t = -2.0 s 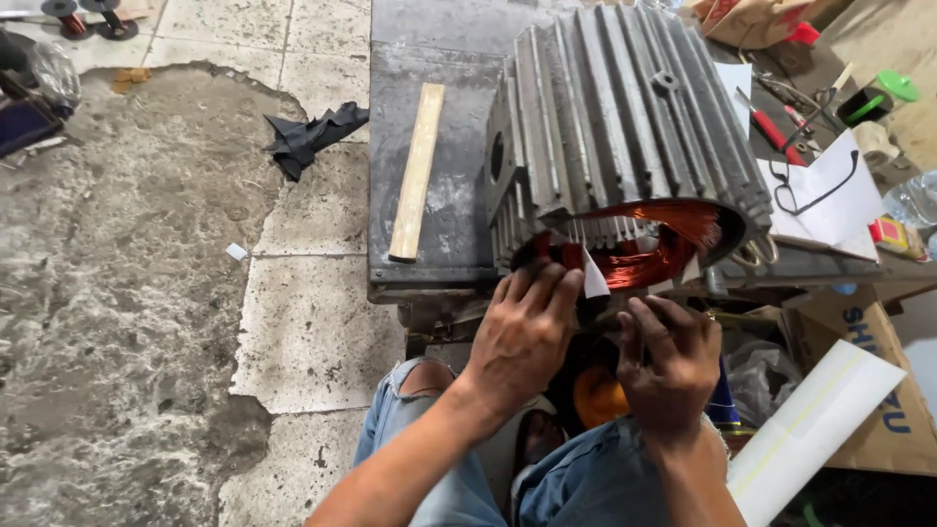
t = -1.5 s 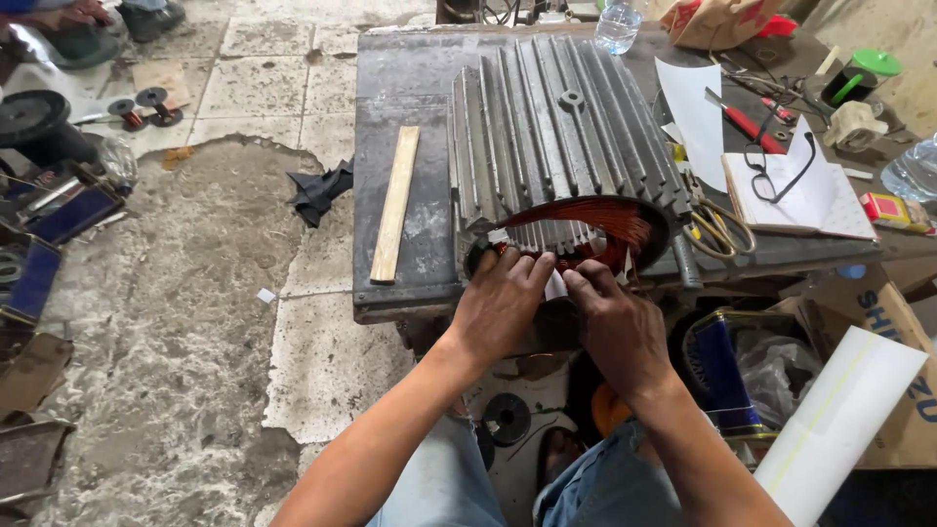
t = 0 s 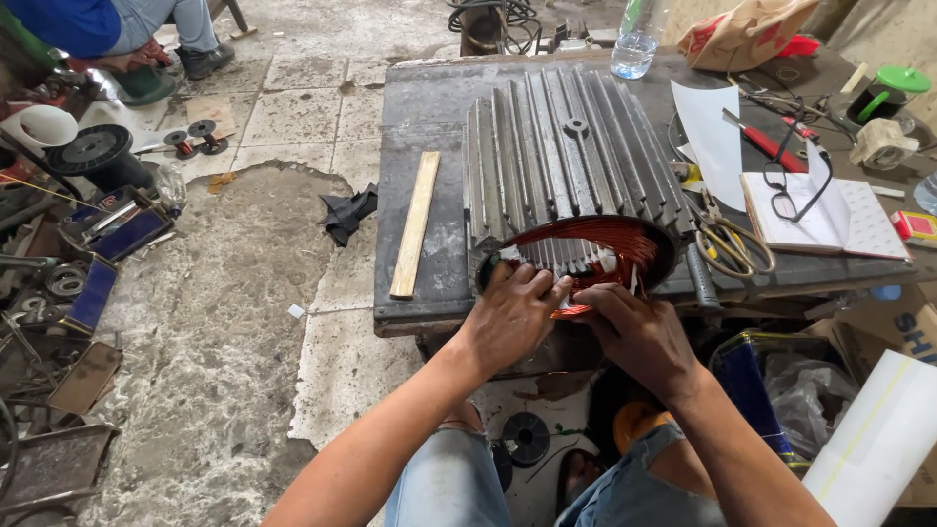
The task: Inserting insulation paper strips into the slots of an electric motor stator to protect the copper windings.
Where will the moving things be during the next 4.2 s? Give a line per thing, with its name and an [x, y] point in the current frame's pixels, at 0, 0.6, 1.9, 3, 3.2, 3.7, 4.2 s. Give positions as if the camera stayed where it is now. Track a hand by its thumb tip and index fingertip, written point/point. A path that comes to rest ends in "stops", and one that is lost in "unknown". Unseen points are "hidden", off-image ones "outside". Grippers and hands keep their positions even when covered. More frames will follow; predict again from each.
left hand: [555, 312]/[568, 286] [558, 300]/[562, 290] [567, 301]/[549, 307] [535, 306]/[535, 308] [536, 308]/[536, 309] [540, 307]/[539, 313] [524, 303]/[526, 314]
right hand: [579, 308]/[572, 300] [579, 309]/[578, 303] [582, 310]/[579, 305] [565, 282]/[568, 281] [567, 279]/[567, 279] [567, 278]/[565, 279] [560, 283]/[566, 281]

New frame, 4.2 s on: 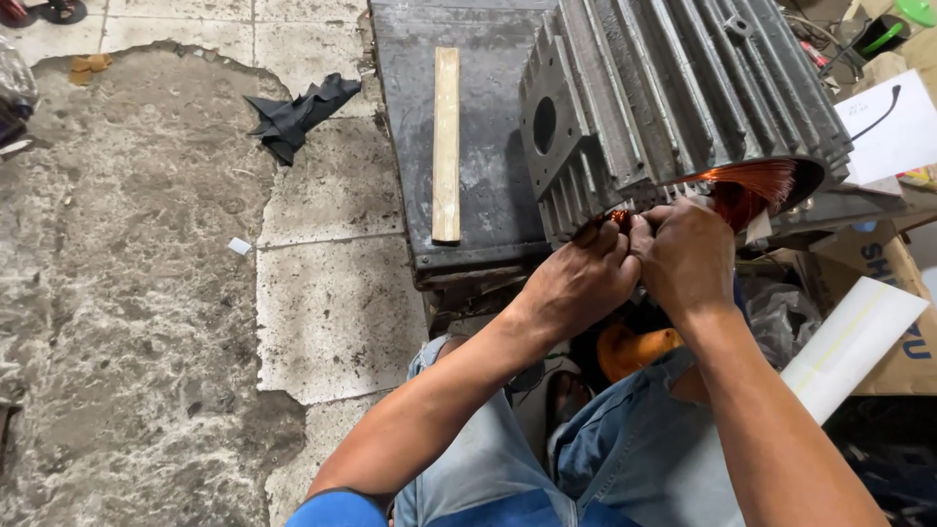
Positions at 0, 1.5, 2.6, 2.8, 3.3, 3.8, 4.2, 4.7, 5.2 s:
left hand: [626, 249]/[626, 260] [640, 245]/[659, 225] [654, 274]/[663, 235] [657, 274]/[669, 236] [645, 258]/[647, 237] [665, 260]/[665, 242] [672, 260]/[665, 249] [675, 266]/[681, 255] [776, 122]/[730, 63]
right hand: [635, 222]/[635, 218] [690, 272]/[672, 246] [735, 273]/[742, 264] [764, 269]/[766, 256] [770, 271]/[759, 261] [770, 269]/[756, 263] [747, 268]/[739, 265] [737, 269]/[734, 264] outside

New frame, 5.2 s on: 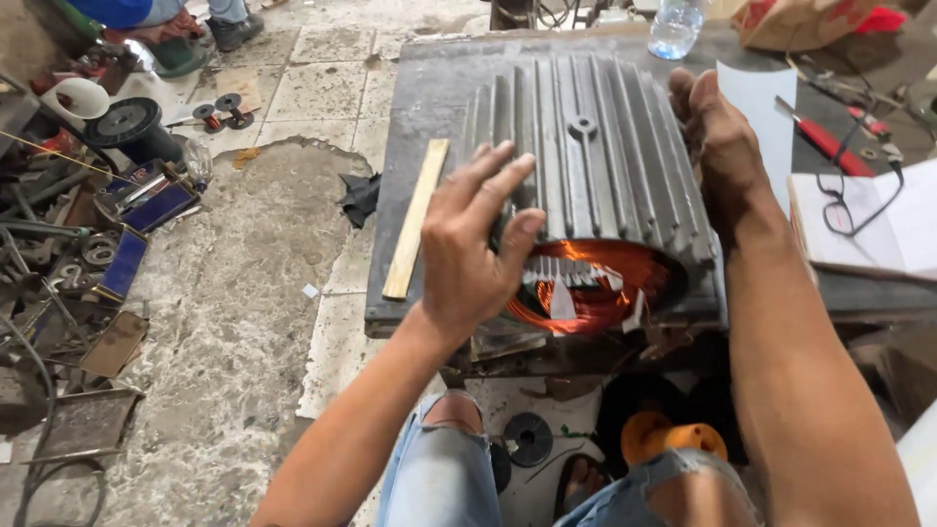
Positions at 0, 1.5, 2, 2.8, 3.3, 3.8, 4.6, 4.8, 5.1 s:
finned motor stator with copper windings: [586, 183] [572, 185] [562, 186] [561, 195] [549, 198] [535, 200] [530, 198] [537, 201] [542, 203]
left hand: [538, 213]/[532, 162] [457, 136]/[461, 100] [456, 133]/[461, 102] [451, 103]/[471, 80] [453, 101]/[469, 78] [442, 100]/[452, 78] [444, 97]/[456, 80] stops
right hand: [712, 76]/[659, 82] [596, 313]/[628, 290] [807, 111]/[725, 96] [747, 201]/[709, 163] [586, 334]/[589, 313] [572, 342]/[584, 312] [576, 343]/[569, 311] [572, 348]/[571, 313] [629, 327]/[629, 314]

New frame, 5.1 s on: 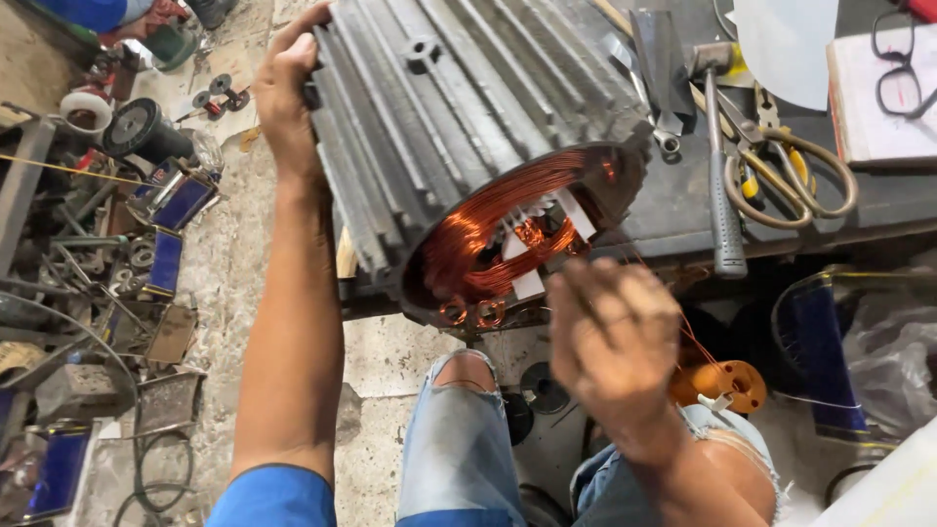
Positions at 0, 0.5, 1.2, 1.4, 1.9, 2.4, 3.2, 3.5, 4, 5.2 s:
finned motor stator with copper windings: [476, 146] [485, 125] [486, 129] [485, 128] [475, 128] [437, 145] stops
white insulation paper strip: [577, 214] [560, 207] [595, 235] [654, 243] [662, 255] [545, 427] [532, 413] [621, 294] [732, 145] hidden
left hand: [305, 47]/[325, 12] [308, 51]/[329, 16] [306, 52]/[324, 23] [304, 53]/[326, 21] [293, 59]/[291, 18] [512, 466]/[515, 410] [497, 450]/[511, 418] [493, 444]/[506, 419] [369, 342]/[353, 314] [347, 185]/[309, 111]
right hand: [556, 293]/[553, 278] [575, 227]/[564, 213] [595, 259]/[606, 243] [656, 269]/[674, 260] [658, 277]/[680, 257] [567, 435]/[568, 417] [537, 443]/[539, 415] [524, 434]/[527, 413] [722, 162]/[743, 139] [626, 97]/[597, 34]

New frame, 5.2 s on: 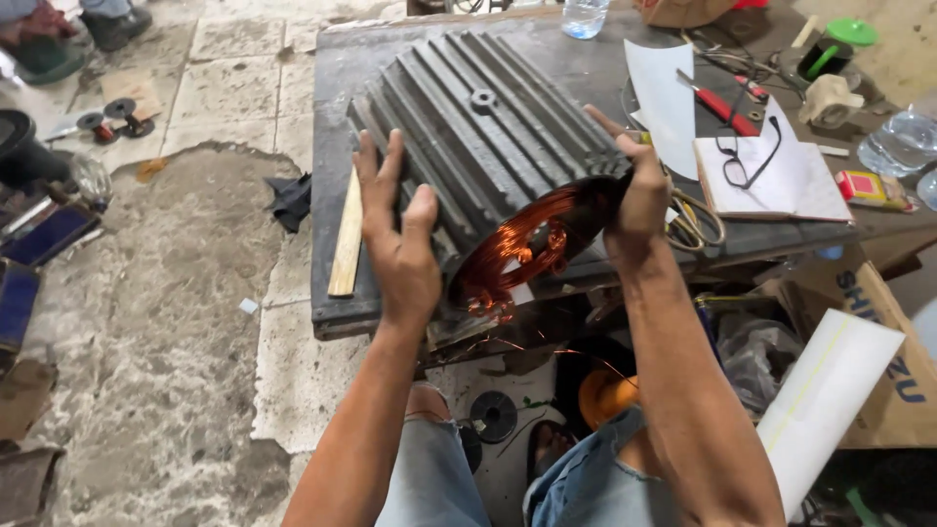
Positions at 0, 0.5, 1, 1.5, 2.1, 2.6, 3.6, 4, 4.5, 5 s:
finned motor stator with copper windings: [490, 168] [483, 171] [483, 181] [481, 187] [486, 196] [479, 199] stops
left hand: [431, 190]/[395, 131] [374, 183]/[375, 133] [464, 279]/[364, 232] [446, 283]/[370, 232] [471, 272]/[390, 227] [449, 286]/[380, 229] [450, 295]/[340, 247] [448, 320]/[350, 248] [291, 345]/[268, 324] [355, 495]/[346, 486]
right hand: [619, 148]/[596, 107] [630, 181]/[598, 142] [571, 292]/[611, 235] [572, 291]/[607, 238] [575, 288]/[616, 239] [578, 290]/[615, 239] [560, 295]/[612, 243] [531, 315]/[538, 302] [628, 324]/[632, 312] [689, 376]/[683, 363]

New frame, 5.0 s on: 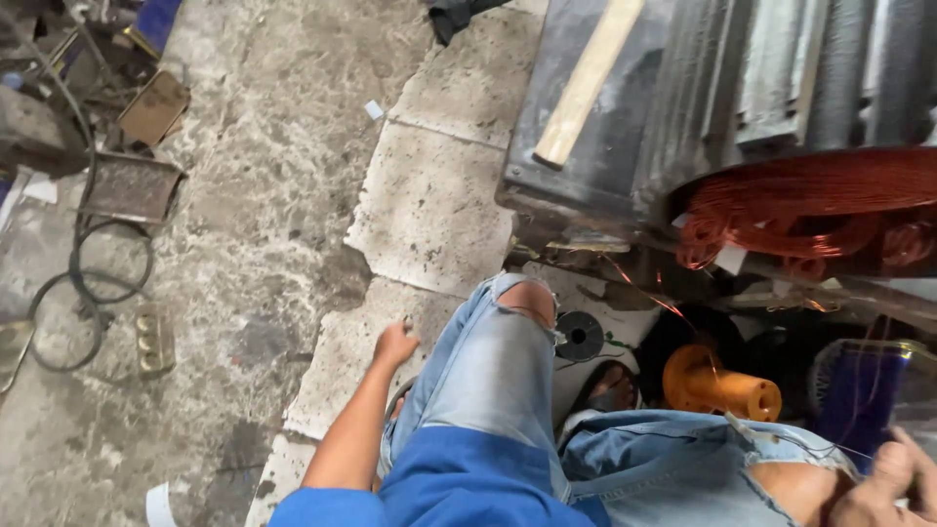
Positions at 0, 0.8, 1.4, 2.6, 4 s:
orange two-post coil winding jig: [720, 388] [720, 388] [720, 388] [720, 388] [708, 428]
left hand: [418, 338]/[411, 325] [403, 404]/[402, 406] [523, 248]/[491, 204] [727, 233]/[661, 125] [692, 219]/[594, 155]
right hand: [898, 450]/[893, 428] [871, 449]/[863, 435] outside/[933, 444] [712, 312]/[764, 268] [678, 482]/[717, 492]

